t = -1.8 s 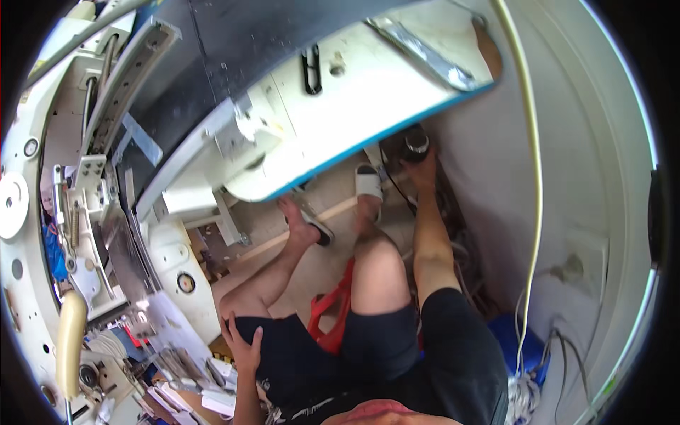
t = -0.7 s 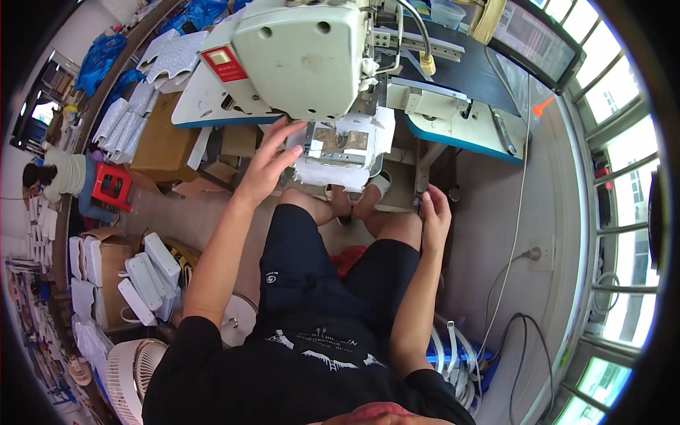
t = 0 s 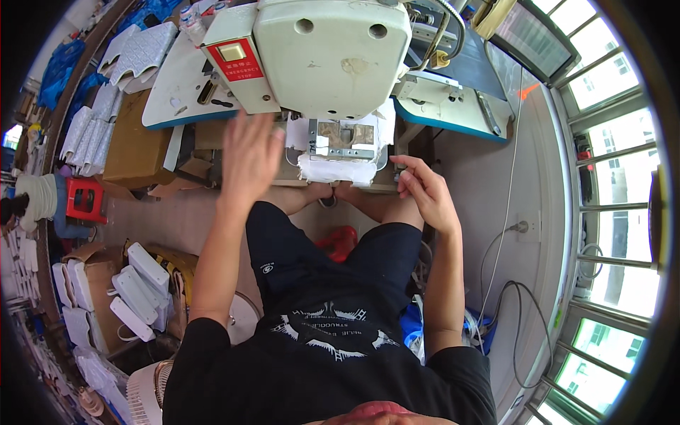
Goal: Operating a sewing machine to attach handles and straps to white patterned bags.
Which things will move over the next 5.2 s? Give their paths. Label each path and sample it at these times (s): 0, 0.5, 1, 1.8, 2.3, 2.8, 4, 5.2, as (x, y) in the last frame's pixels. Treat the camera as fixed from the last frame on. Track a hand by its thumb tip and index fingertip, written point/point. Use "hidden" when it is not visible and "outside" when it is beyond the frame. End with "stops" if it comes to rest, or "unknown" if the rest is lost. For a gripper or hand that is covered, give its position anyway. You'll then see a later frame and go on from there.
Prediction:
bunch of white straps: (468, 329) (468, 329) (468, 329) (468, 329) (462, 381) (460, 377) (457, 370) (455, 374)
left hand: (280, 136)/(271, 112) (297, 156)/(303, 135) (290, 131)/(294, 123) (333, 227)/(345, 208) (432, 329)/(467, 340) (426, 355)/(461, 362) (460, 339)/(468, 347) (475, 333)/(481, 331)
right hand: (404, 175)/(394, 161) (404, 179)/(393, 166) (398, 221)/(390, 211) (424, 380)/(436, 374) (423, 384)/(455, 378) (438, 391)/(447, 378) (446, 398)/(463, 387) outside

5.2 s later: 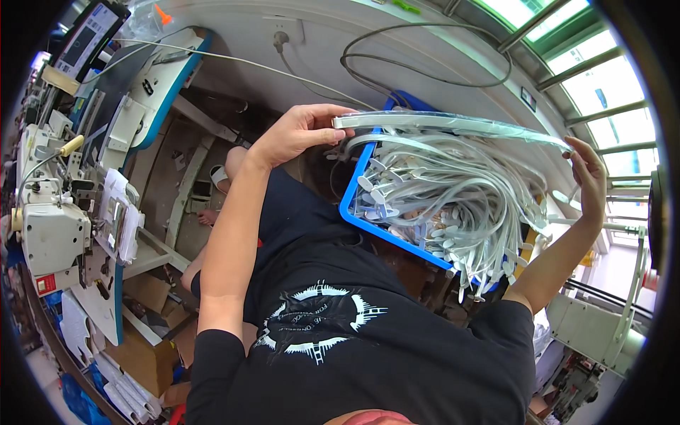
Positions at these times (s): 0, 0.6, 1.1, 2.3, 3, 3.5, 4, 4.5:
white bag strap with metal buckle: (452, 124) (483, 142) (509, 159) (116, 140) (102, 155) (95, 163) (104, 164) (96, 133)
left hand: (345, 133)/(359, 120) (393, 119)/(388, 118) (465, 199)/(471, 192) (152, 194)/(164, 191) (131, 214)/(140, 199) (123, 218)/(137, 207) (140, 219)/(156, 212) (148, 229)/(132, 227)
right hand: (573, 152)/(568, 138) (530, 171)/(534, 164) (543, 148)/(536, 133) (115, 146)/(114, 142) (117, 182)/(109, 183) (116, 188)/(107, 185) (123, 193)/(116, 193) (108, 175)/(105, 171)

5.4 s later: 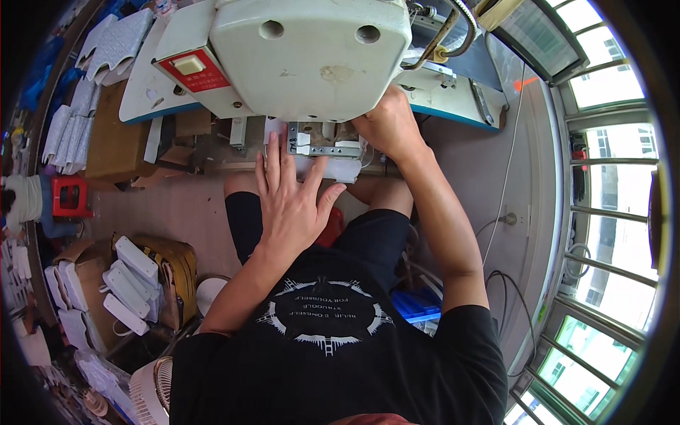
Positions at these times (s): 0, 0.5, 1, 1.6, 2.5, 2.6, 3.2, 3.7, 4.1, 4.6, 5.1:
white bag strap with metal buckle: (433, 67) (454, 48) (435, 65) hidden hidden hidden hidden hidden hidden hidden hidden
white patterned handbag: (122, 42) (122, 42) (122, 42) (122, 42) (122, 42) (122, 42) (126, 41) (126, 42) (129, 39) (108, 122) (77, 125)
white patterned handbag: hidden hidden hidden hidden (110, 78) (110, 78) (137, 66) (135, 63) (138, 58) (133, 148) (101, 138)
left hand: (341, 187)/(321, 155) (338, 173)/(324, 137) (335, 175)/(322, 156) (335, 179)/(325, 162) (101, 119)/(103, 119) (114, 88)/(118, 95) (126, 62)/(129, 73) (125, 56)/(134, 60) (123, 53)/(134, 55) (88, 152)/(90, 155) (67, 136)/(60, 134)
right hand: (351, 106)/(348, 102) (350, 112)/(339, 102) (360, 139)/(342, 128) (362, 136)/(333, 132) (395, 144)/(398, 135) (370, 155)/(376, 144) (314, 161)/(315, 145) (317, 160)/(321, 147) (329, 159)/(333, 149) (338, 177)/(339, 168) (388, 197)/(383, 187)

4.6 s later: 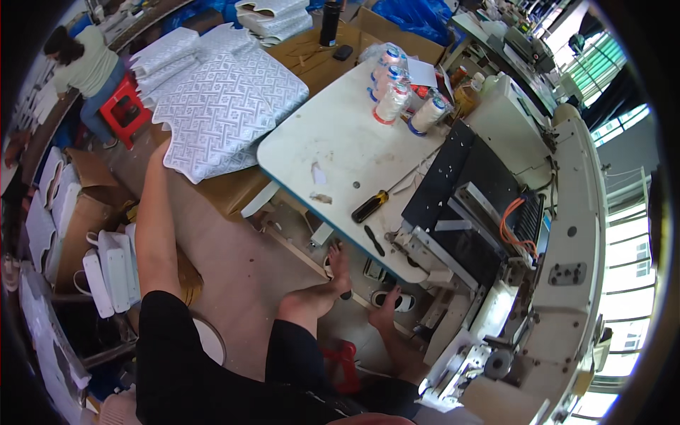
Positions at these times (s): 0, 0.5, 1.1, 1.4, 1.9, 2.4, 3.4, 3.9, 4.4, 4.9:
white patterned handbag: (228, 106) (213, 99) outside outside outside outside outside outside stops
white patterned handbag: (232, 161) (269, 151) stops
left hand: (185, 110)/(184, 114) (189, 94)/(182, 77) outside outside outside outside (414, 370)/(413, 358) stops
right hand: (385, 338)/(389, 330) (423, 390)/(425, 382) outside outside outside/(344, 419) outside/(406, 419) (459, 386)/(467, 381) stops

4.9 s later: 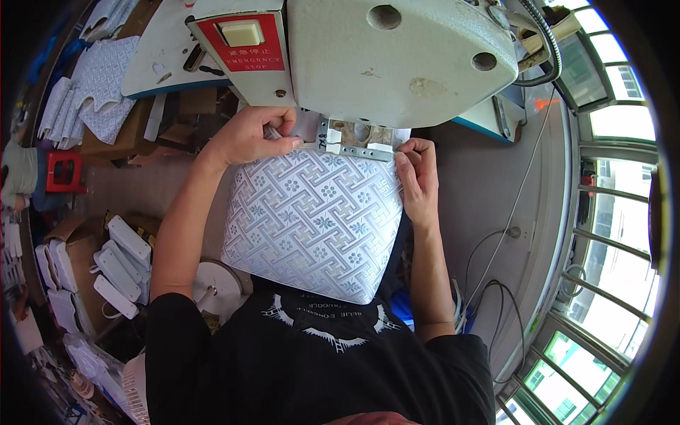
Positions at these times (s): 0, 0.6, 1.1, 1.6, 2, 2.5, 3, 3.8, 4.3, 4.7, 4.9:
left hand: (295, 150)/(279, 139) (293, 145)/(280, 134) (353, 169)/(348, 131) (365, 164)/(359, 123) (350, 158)/(349, 128) (347, 155)/(350, 126) (358, 148)/(358, 128) (349, 159)/(353, 129) (351, 161)/(357, 135) (351, 169)/(355, 139) (350, 168)/(356, 137)
right hand: (398, 156)/(402, 149) (395, 155)/(395, 149) (385, 99)/(387, 94) (376, 109)/(372, 102) (375, 121)/(370, 111) (384, 108)/(379, 95) (383, 106)/(376, 93) (370, 113)/(367, 104) (365, 110)/(364, 100) (367, 109)/(365, 94) (365, 108)/(363, 93)

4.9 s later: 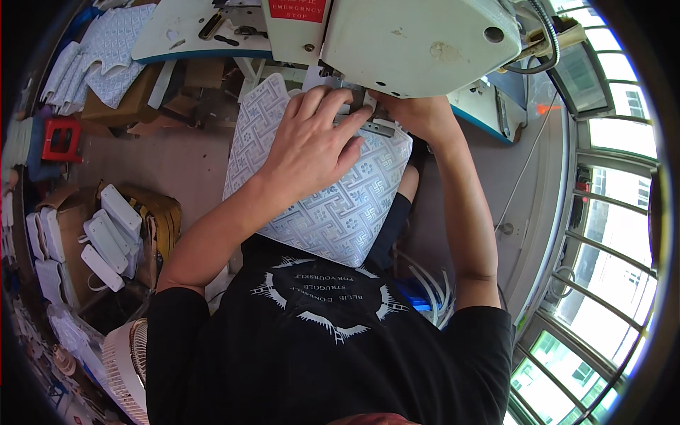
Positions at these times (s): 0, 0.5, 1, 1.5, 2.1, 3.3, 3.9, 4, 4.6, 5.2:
white bag strap with metal buckle: hidden hidden hidden hidden hidden hidden hidden hidden (474, 82) (460, 107)
white patterned handbag: (324, 191) (322, 189) (322, 187) (321, 184) (318, 173) (314, 171) (306, 162) (307, 163) (331, 198) (325, 197)
left hand: (357, 140)/(366, 111) (357, 138)/(366, 109) (354, 132)/(362, 106) (345, 125)/(351, 97) (339, 127)/(346, 97) (249, 141)/(246, 109) (222, 189)/(239, 172) (221, 192)/(239, 175) (261, 227)/(258, 191) (282, 246)/(260, 199)
right hand: (375, 88)/(375, 74) (376, 88)/(378, 75) (391, 95)/(385, 84) (381, 86)/(386, 80) (403, 81)/(401, 69) (414, 112)/(415, 104) (506, 73)/(501, 42) (491, 57)/(483, 33) (422, 148)/(422, 138) (413, 163)/(408, 150)

